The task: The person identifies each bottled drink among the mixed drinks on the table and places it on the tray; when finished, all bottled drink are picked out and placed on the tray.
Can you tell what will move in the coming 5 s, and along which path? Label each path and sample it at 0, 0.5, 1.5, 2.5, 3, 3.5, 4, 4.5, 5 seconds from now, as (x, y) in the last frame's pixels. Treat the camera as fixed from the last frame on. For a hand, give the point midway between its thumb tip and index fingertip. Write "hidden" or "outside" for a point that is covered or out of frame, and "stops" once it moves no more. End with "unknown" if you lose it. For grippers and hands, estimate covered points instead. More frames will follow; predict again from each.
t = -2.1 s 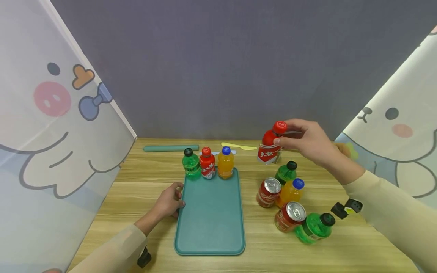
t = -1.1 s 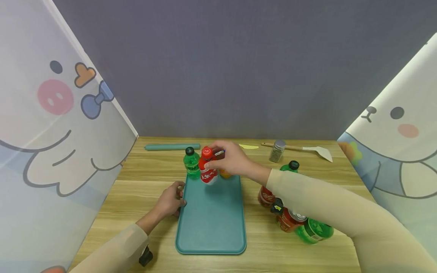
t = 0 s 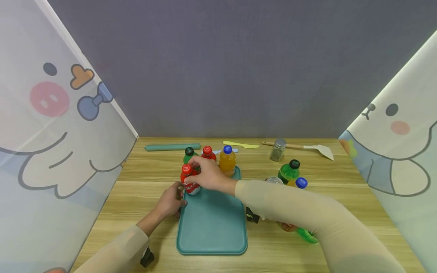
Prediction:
right hand: (182, 176) (182, 175) (198, 168) (269, 151) (293, 157) (296, 167) stops

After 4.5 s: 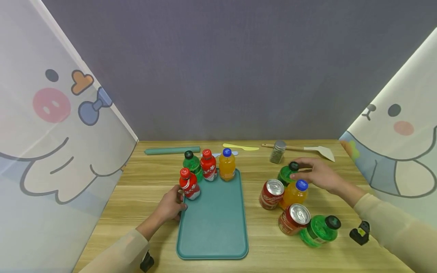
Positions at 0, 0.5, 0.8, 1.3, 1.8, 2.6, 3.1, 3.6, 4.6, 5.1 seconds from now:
green soda bottle: (288, 174) (287, 174) (289, 171) (289, 159) (278, 151) (234, 170) (220, 181) (211, 181) (207, 185) (208, 185)
right hand: (293, 173) (294, 171) (295, 165) (298, 150) (287, 140) (236, 160) (217, 174) (207, 173) (204, 179) (208, 181)

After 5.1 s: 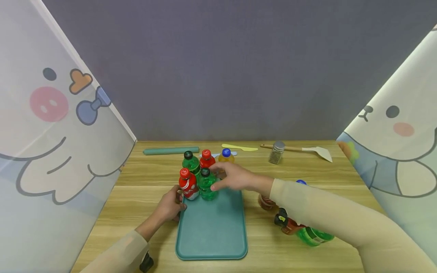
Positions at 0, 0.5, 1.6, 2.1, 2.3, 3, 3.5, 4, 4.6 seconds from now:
orange drink bottle: (300, 184) (300, 184) (300, 184) (300, 184) (300, 184) (292, 192) (294, 194) (300, 181) (297, 156)
right hand: (208, 181) (225, 175) (298, 174) (304, 186) (302, 189) (298, 191) (301, 190) (309, 175) (307, 148)

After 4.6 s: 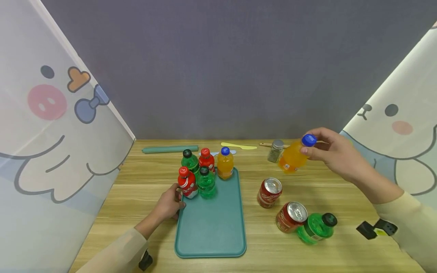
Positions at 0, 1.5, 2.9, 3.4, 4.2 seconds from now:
orange drink bottle: (296, 155) (232, 178) (229, 181) stops
right hand: (306, 146) (231, 172) (264, 172) (311, 190) (332, 223)

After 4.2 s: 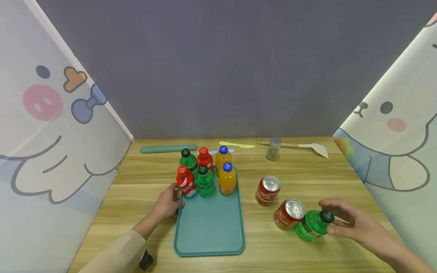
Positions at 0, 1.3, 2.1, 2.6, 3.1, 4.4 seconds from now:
green soda bottle: (313, 225) (313, 225) (337, 198) (314, 179) (262, 185) (206, 207)
right hand: (330, 220) (327, 222) (357, 194) (333, 172) (272, 177) (201, 200)

